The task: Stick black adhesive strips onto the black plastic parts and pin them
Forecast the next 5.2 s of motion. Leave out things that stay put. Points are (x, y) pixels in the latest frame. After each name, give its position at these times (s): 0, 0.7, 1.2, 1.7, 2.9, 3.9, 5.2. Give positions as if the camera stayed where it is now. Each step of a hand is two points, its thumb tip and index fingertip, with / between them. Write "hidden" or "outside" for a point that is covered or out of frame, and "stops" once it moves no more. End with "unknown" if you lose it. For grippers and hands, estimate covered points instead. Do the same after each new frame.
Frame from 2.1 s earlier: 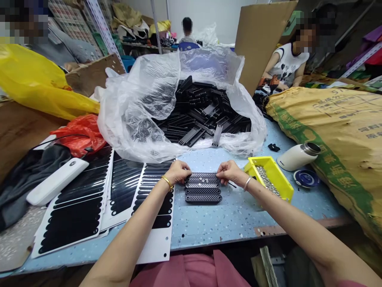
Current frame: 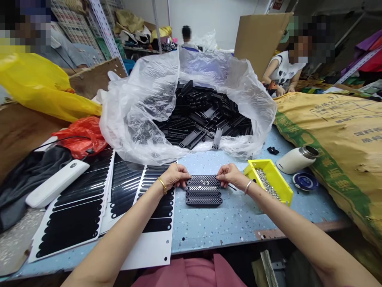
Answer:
left hand: (193, 176)/(189, 177) (192, 175)/(189, 176) (191, 176)/(189, 176) (190, 173)/(189, 175) (187, 175)/(186, 178) (189, 178)/(184, 188) (195, 179)/(188, 186)

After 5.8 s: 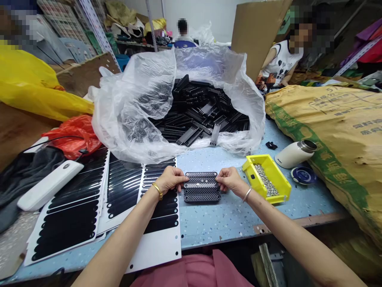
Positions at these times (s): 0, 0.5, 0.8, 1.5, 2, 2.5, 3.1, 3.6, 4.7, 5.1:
left hand: (192, 178)/(185, 182) (192, 180)/(185, 182) (191, 179)/(187, 183) (202, 181)/(202, 182) (193, 185)/(195, 186) (190, 183)/(181, 189) (192, 184)/(184, 191) (193, 183)/(182, 191) (188, 184)/(183, 189) (190, 185)/(184, 188)
right hand: (215, 179)/(218, 180) (214, 179)/(218, 180) (215, 179)/(218, 180) (206, 182)/(203, 183) (209, 186)/(206, 186) (217, 182)/(221, 190) (213, 179)/(218, 187) (211, 183)/(218, 190) (215, 185)/(219, 187) (214, 185)/(219, 187)

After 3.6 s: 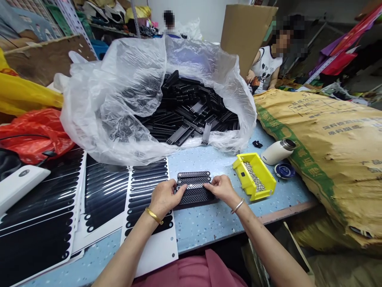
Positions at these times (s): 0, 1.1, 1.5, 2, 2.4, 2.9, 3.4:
left hand: (186, 184)/(175, 193) (182, 186)/(176, 191) (183, 186)/(177, 190) (181, 187)/(176, 193) (179, 199)/(178, 201) (198, 190)/(201, 188) (190, 191)/(192, 193)
right hand: (204, 184)/(212, 190) (208, 185)/(213, 186) (208, 185)/(213, 187) (198, 185)/(195, 185) (198, 189)/(196, 190) (255, 175)/(250, 175) (251, 180)/(250, 184)

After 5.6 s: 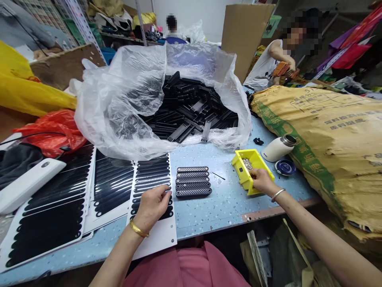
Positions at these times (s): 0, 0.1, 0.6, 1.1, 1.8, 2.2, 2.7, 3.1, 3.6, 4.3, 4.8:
pinch of small silver rivets: hidden (250, 171) (202, 187) (198, 187) (194, 188) (194, 191) (193, 187) (193, 193) stops
left hand: (170, 191)/(172, 192) (170, 190)/(172, 192) (180, 193)/(182, 192) (178, 192)/(180, 189) (178, 192)/(180, 191) (178, 192)/(180, 191) (175, 187)/(177, 187) (174, 187)/(175, 187) (176, 188)/(178, 188) (180, 183)/(175, 190) (181, 185)/(175, 191)

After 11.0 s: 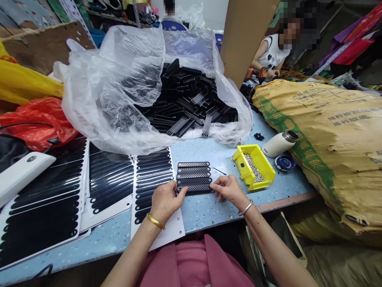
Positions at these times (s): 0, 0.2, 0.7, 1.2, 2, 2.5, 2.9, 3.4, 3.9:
left hand: (186, 187)/(176, 194) (185, 186)/(176, 194) (182, 183)/(177, 193) (183, 185)/(178, 194) (185, 187)/(179, 189) (185, 187)/(179, 191) (182, 194)/(177, 180) (174, 196)/(173, 182) (125, 258)/(129, 261)
right hand: (209, 185)/(215, 190) (208, 186)/(215, 188) (208, 187)/(215, 188) (208, 187)/(215, 189) (208, 186)/(215, 188) (208, 187)/(215, 188) (211, 182)/(214, 184) (216, 179)/(217, 179) (191, 232)/(189, 232)

